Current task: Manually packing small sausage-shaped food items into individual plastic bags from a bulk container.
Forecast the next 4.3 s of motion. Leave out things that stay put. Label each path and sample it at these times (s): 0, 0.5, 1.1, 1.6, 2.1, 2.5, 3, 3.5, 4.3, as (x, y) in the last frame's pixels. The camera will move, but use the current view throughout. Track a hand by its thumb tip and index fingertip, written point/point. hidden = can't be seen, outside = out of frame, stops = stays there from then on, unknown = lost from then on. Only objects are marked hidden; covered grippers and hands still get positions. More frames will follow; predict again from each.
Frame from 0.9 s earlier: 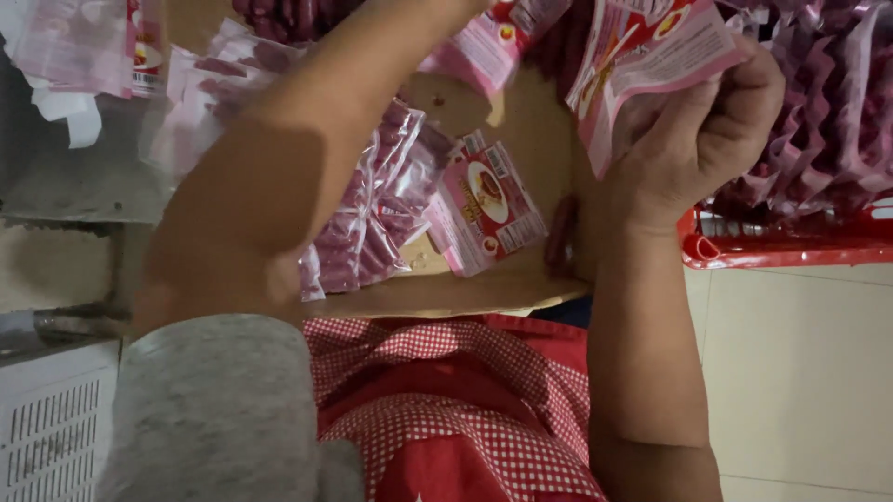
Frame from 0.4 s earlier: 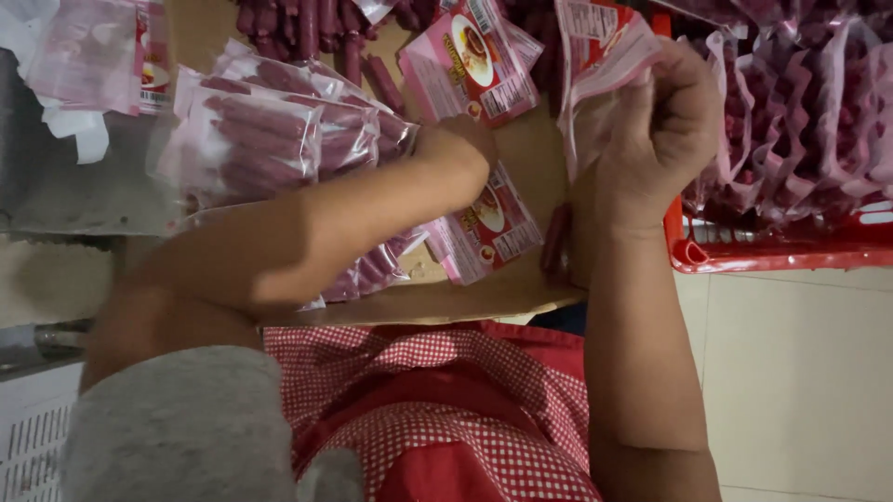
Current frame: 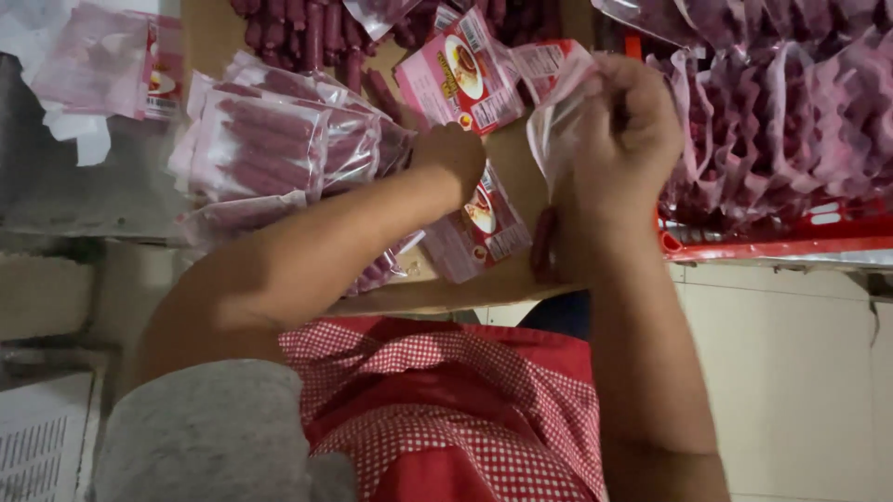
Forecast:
open pink printed plastic bag: (558, 98) (580, 50) (593, 48) (591, 36) (591, 41) (596, 50) (587, 66) stops
flat pink printed plastic bag: (472, 226) (471, 233) (461, 39) stops
small dark red sausage: (543, 243) (543, 243) (543, 243) (530, 175) (513, 86) (457, 142) stops
clear packets of sausages: hidden hidden hidden hidden outside outside outside (510, 10) (447, 212)
left hand: (457, 180)/(460, 165) (458, 189)/(470, 182) (463, 47)/(455, 42) (536, 239)/(535, 223) (488, 94)/(495, 68) outside unknown
right hand: (606, 83)/(593, 68) (623, 10)/(612, 4) outside/(658, 45) (654, 14)/outside (644, 20)/(631, 1) (636, 17)/(627, 3) (629, 28)/(617, 17) (629, 15)/(623, 7) (625, 17)/(620, 5)

